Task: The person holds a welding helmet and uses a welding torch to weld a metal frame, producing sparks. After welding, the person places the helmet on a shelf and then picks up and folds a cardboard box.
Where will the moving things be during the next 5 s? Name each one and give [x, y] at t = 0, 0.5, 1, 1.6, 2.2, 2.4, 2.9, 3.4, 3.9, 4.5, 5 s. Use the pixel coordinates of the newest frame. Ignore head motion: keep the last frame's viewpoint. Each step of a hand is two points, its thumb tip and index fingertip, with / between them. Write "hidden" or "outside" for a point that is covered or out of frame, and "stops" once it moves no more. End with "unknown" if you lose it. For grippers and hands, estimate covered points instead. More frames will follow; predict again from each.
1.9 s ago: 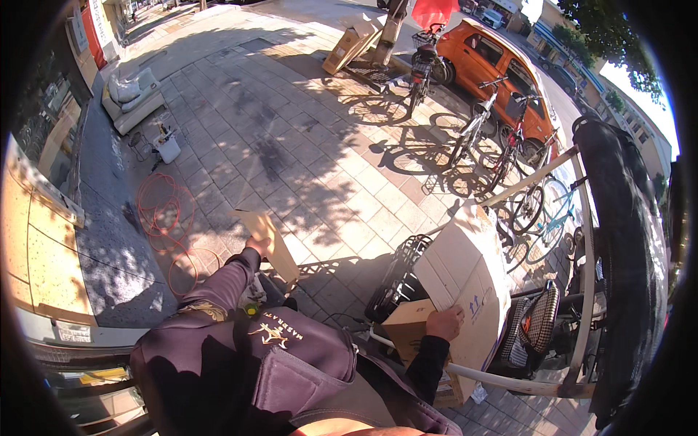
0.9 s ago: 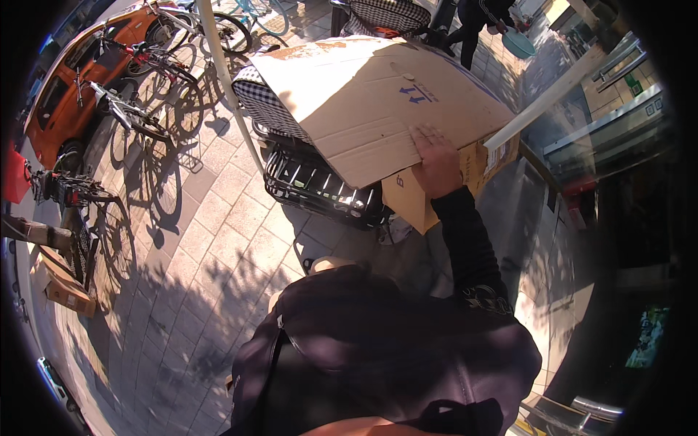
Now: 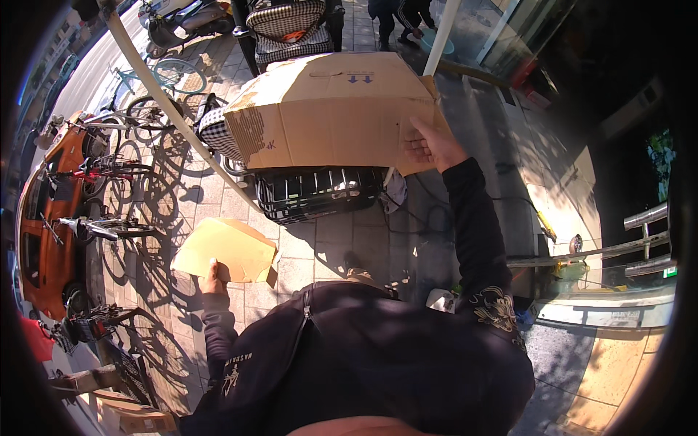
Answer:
small folded cardboard piece: [226, 251] [214, 191] [239, 153] [288, 144] [280, 127] [239, 138] [266, 162] [257, 175] [262, 203] [245, 233] [198, 346]
large flattened cardboard with blue print: [333, 114] [330, 112] [346, 111] [351, 115] [360, 121] [328, 136] [350, 113] [351, 121] [331, 90] [283, 107] [210, 239]
left hand: [212, 260]/[211, 255] [178, 222]/[189, 207] [190, 185]/[203, 173] [231, 135]/[242, 133] [226, 107]/[236, 104] [205, 119]/[214, 117] [225, 160]/[228, 159] [218, 172]/[219, 177] [233, 225]/[234, 226] [225, 278]/[223, 276] [181, 373]/[188, 375]
right hand: [413, 121]/[410, 139] [422, 111]/[433, 119] [430, 98]/[429, 113] [451, 146]/[445, 164] [454, 142]/[446, 155] [440, 160]/[437, 177] [465, 147]/[456, 151] [434, 104]/[429, 113] [445, 68]/[440, 69] [423, 125]/[436, 140] [340, 264]/[356, 271]

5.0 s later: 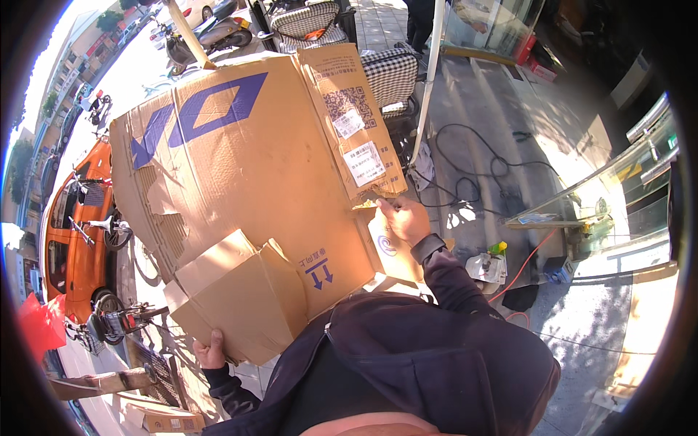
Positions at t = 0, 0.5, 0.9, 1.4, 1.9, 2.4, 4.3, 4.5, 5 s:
small folded cardboard piece: [237, 300] [251, 363] [260, 417] outside outside outside outside outside outside
large flattened cardboard with blue print: [262, 180] [269, 264] [247, 350] outside outside outside outside outside outside
long open cardboard box: [161, 414] [161, 414] [161, 414] [161, 414] [161, 414] [161, 414] [161, 414] [136, 433] [133, 418]
left hand: [215, 328]/[222, 333] [238, 394]/[239, 393] outside outside outside outside unknown
right hand: [381, 204]/[396, 214] [385, 280]/[400, 280] [346, 337]/[361, 331] [249, 395]/[258, 384] [212, 431]/[213, 421] outside outside outside/[137, 433] [139, 423]/[136, 419]

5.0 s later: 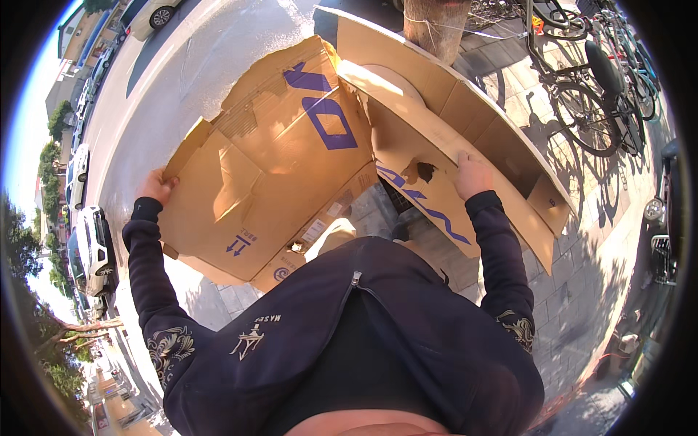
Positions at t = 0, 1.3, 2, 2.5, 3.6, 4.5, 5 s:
small folded cardboard piece: [207, 191] [348, 60] [414, 118] [408, 110] [386, 123] [381, 150] [382, 115]
large flattened cardboard with blue print: [286, 158] [413, 89] [468, 140] [461, 149] [430, 145] [391, 121] [403, 81]
long open cardboard box: [447, 147] [445, 160] [446, 184] [445, 181] [430, 177] [400, 192] [384, 180]
left hand: [174, 179]/[172, 170] [353, 28]/[359, 24] [444, 79]/[449, 79] [439, 129]/[457, 109] [317, 145]/[332, 154] [312, 164]/[331, 173] [305, 155]/[321, 162]
right hand: [461, 172]/[463, 159] [478, 219]/[476, 196] [464, 221]/[460, 200] [457, 210]/[453, 191] [450, 220]/[459, 204] [415, 146]/[426, 142] [435, 129]/[446, 131]

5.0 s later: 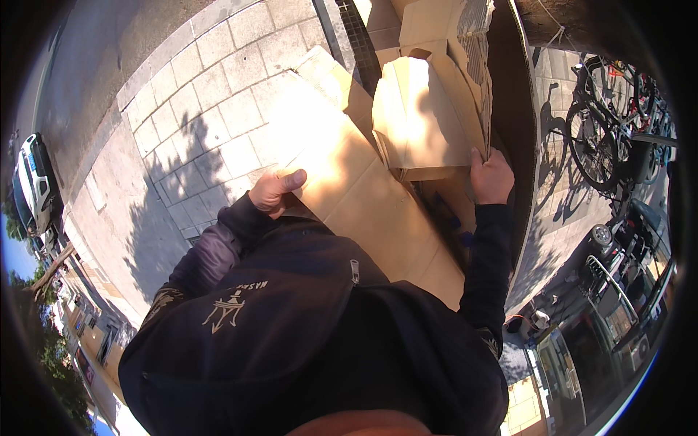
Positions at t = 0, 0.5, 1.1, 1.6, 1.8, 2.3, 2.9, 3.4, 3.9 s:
small folded cardboard piece: [425, 114] [462, 116] [437, 85] hidden hidden hidden hidden hidden hidden
large flattened cardboard with blue print: [467, 60] [497, 58] [470, 68] [472, 108] [472, 125] [470, 171] [470, 171] [470, 171] hidden
long open cardboard box: [398, 207] [419, 183] [436, 140] [459, 122] [473, 128] [443, 121] [449, 164] [457, 164] [457, 164]
left hand: [294, 161]/[314, 160] [346, 104]/[348, 104] [329, 68]/[333, 62] [416, 24]/[413, 22] [415, 7]/[416, 6] outside/[358, 1] [406, 162]/[395, 161] [417, 176]/[400, 165] [465, 242]/[453, 231]
right hand: [477, 148]/[486, 152] [504, 150]/[514, 152] [424, 121]/[419, 112] [491, 191]/[491, 187] [480, 298]/[482, 294] [360, 257]/[360, 255] [376, 283]/[367, 281] [396, 290]/[390, 285] [379, 307]/[377, 306]

